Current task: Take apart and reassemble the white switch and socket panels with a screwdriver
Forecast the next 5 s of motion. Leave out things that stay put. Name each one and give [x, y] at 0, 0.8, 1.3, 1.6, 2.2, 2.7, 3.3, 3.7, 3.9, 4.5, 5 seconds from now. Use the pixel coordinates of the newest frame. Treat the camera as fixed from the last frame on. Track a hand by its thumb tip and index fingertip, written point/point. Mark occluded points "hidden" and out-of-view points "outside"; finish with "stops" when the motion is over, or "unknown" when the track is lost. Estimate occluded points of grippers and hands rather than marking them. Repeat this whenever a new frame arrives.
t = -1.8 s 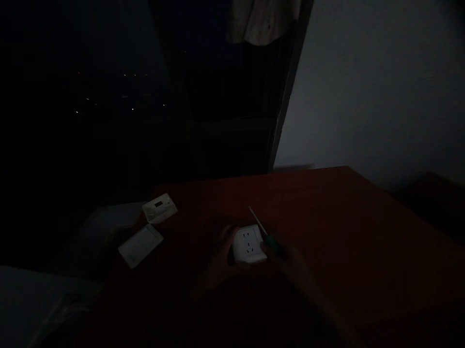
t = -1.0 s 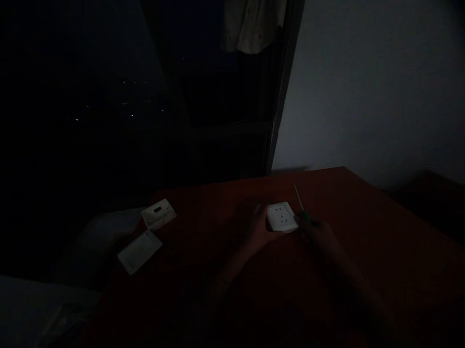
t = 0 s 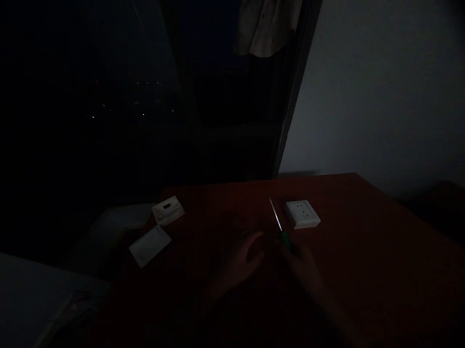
green-handled screwdriver: [284, 237] [263, 253] [262, 253] [265, 250] [274, 246] [272, 246] [275, 249] [271, 248] [274, 244] [274, 282] [267, 301]
white open mounting box: [168, 211] [168, 207] [171, 208] [214, 218] [251, 247] [252, 250] [251, 251] [251, 251] [254, 247] stops
switch panel with dark inner plate: [150, 246] [150, 246] [150, 246] [150, 246] [150, 246] [150, 246] [156, 242] [155, 242] [156, 240] [220, 257] [222, 257]
white square switch frame: [150, 246] [150, 246] [150, 246] [150, 246] [150, 246] [150, 246] [158, 241] [157, 241] [157, 240] [221, 256] [224, 256]
left hand: [262, 254]/[265, 236] [182, 215]/[181, 208] [173, 215]/[178, 211] [210, 236]/[222, 229] [253, 272]/[261, 265] [242, 263]/[240, 237] [171, 242]/[160, 221] [164, 248]/[157, 226] [166, 246]/[157, 225] [219, 257]/[217, 245] [224, 268]/[223, 236]
right hand: [277, 242]/[275, 245] [257, 261]/[256, 254] [258, 261]/[256, 254] [259, 257]/[258, 252] [268, 252]/[267, 249] [269, 252]/[267, 248] [270, 255]/[269, 248] [270, 256]/[268, 247] [273, 252]/[270, 242] [278, 291]/[274, 274] [276, 321]/[266, 294]

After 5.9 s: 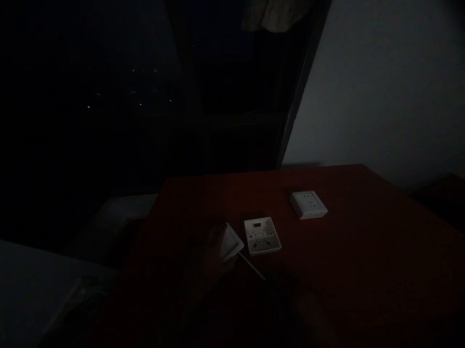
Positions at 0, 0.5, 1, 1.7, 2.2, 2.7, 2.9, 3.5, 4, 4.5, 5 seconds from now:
green-handled screwdriver: [268, 283] [264, 276] [270, 286] [277, 280] [283, 283] [280, 269] [275, 253] [276, 247] [282, 268] [286, 281] [283, 284]
switch panel with dark inner plate: [229, 245] [230, 247] [228, 247] [230, 246] [230, 262] stops
white square switch frame: [230, 244] [231, 245] [220, 218] [220, 213] stops
white switch rocker cover: hidden hidden [231, 243] [233, 242] [235, 260] [236, 263] [236, 263] [236, 263] [235, 263] [220, 234] [225, 219]
white switch rocker cover: hidden hidden [224, 252] [225, 248] [223, 264] stops
left hand: [230, 255]/[229, 225] [232, 260]/[230, 227] [222, 230]/[221, 203] [234, 245]/[232, 222] [232, 277]/[235, 243] [235, 282]/[239, 246] [238, 280]/[240, 244] [243, 278]/[244, 243] [236, 264]/[237, 248] [220, 242]/[218, 221] [228, 225]/[227, 209]
right hand: [274, 290]/[263, 278] [269, 283]/[260, 269] [277, 287]/[269, 281] [284, 292]/[277, 277] [293, 299]/[280, 283] [295, 282]/[278, 273] [289, 268]/[280, 264] [279, 251]/[286, 262] [285, 264]/[284, 276] [292, 282]/[282, 283] [290, 284]/[279, 275]

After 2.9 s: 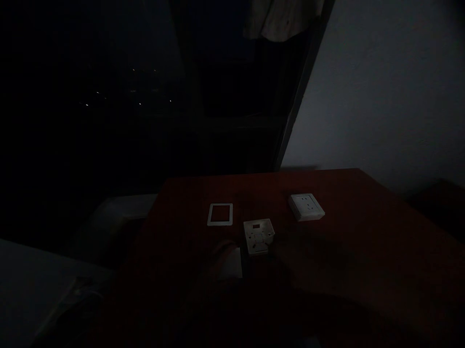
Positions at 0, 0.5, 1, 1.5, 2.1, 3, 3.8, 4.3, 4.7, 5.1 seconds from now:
green-handled screwdriver: [275, 253] [276, 248] [281, 268] [285, 282] [282, 284] hidden [269, 272] [281, 275] [284, 277] [293, 256]
white switch rocker cover: [235, 263] [236, 263] [235, 263] [220, 234] [224, 220] stops
white switch rocker cover: [224, 267] [224, 267] [223, 266] [221, 265] [221, 265] [222, 266] [222, 267] [215, 216] stops
left hand: [237, 280]/[240, 245] [243, 278]/[244, 244] [236, 264]/[236, 249] [220, 243]/[218, 222] [227, 226]/[227, 210] [224, 278]/[226, 251] [223, 281]/[227, 249] [216, 224]/[222, 205] [215, 221]/[225, 204] [226, 268]/[228, 232]
right hand: [288, 268]/[279, 264] [278, 251]/[285, 263] [284, 264]/[283, 277] [291, 282]/[281, 284] [288, 285]/[278, 276] unknown

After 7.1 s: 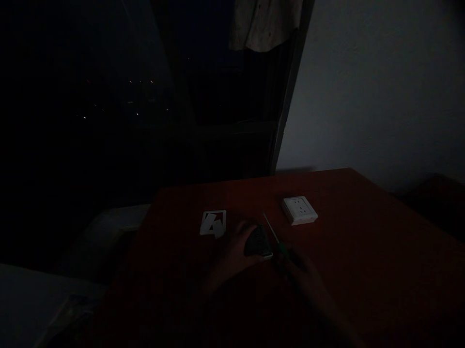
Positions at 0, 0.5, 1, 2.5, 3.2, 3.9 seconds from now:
white open mounting box: [262, 246] [261, 247] [258, 249] [253, 252] stops
switch panel with dark inner plate: [256, 244] [256, 244] [254, 247] [248, 250] stops
left hand: [263, 259]/[260, 227] [261, 260]/[261, 229] [258, 263]/[256, 232] [250, 268]/[249, 234] [251, 269]/[249, 235] [222, 237]/[225, 220]
right hand: [280, 254]/[276, 253] [280, 254]/[276, 253] [280, 254]/[277, 254] [272, 263]/[273, 248] [275, 262]/[275, 249] [277, 260]/[276, 249]

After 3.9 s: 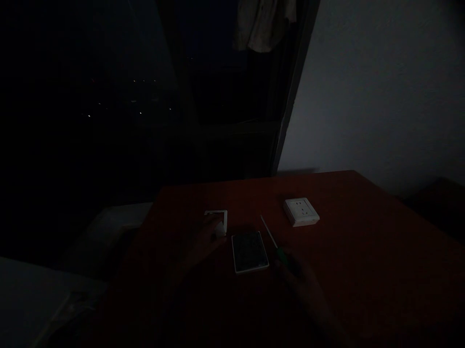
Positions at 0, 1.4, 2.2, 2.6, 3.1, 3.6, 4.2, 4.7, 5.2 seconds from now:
left hand: [223, 237]/[226, 220] [223, 238]/[226, 221] [176, 254]/[179, 247] [178, 253]/[181, 251] [183, 252]/[185, 253] [210, 243]/[214, 244] [257, 244]/[262, 244] [260, 246]/[265, 247] [261, 247]/[265, 250]

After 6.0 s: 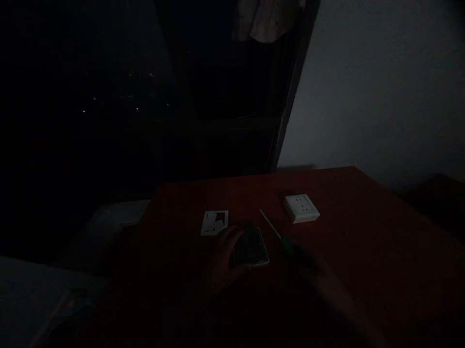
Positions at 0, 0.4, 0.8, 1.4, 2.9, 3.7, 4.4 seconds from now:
green-handled screwdriver: [285, 243] [290, 229] [282, 225] [274, 228] [268, 224] stops
right hand: [294, 261]/[287, 240] [304, 220]/[302, 205] [291, 214]/[289, 204] [276, 223]/[277, 210] [266, 217]/[270, 205] [267, 220]/[268, 200] [267, 218]/[268, 201]

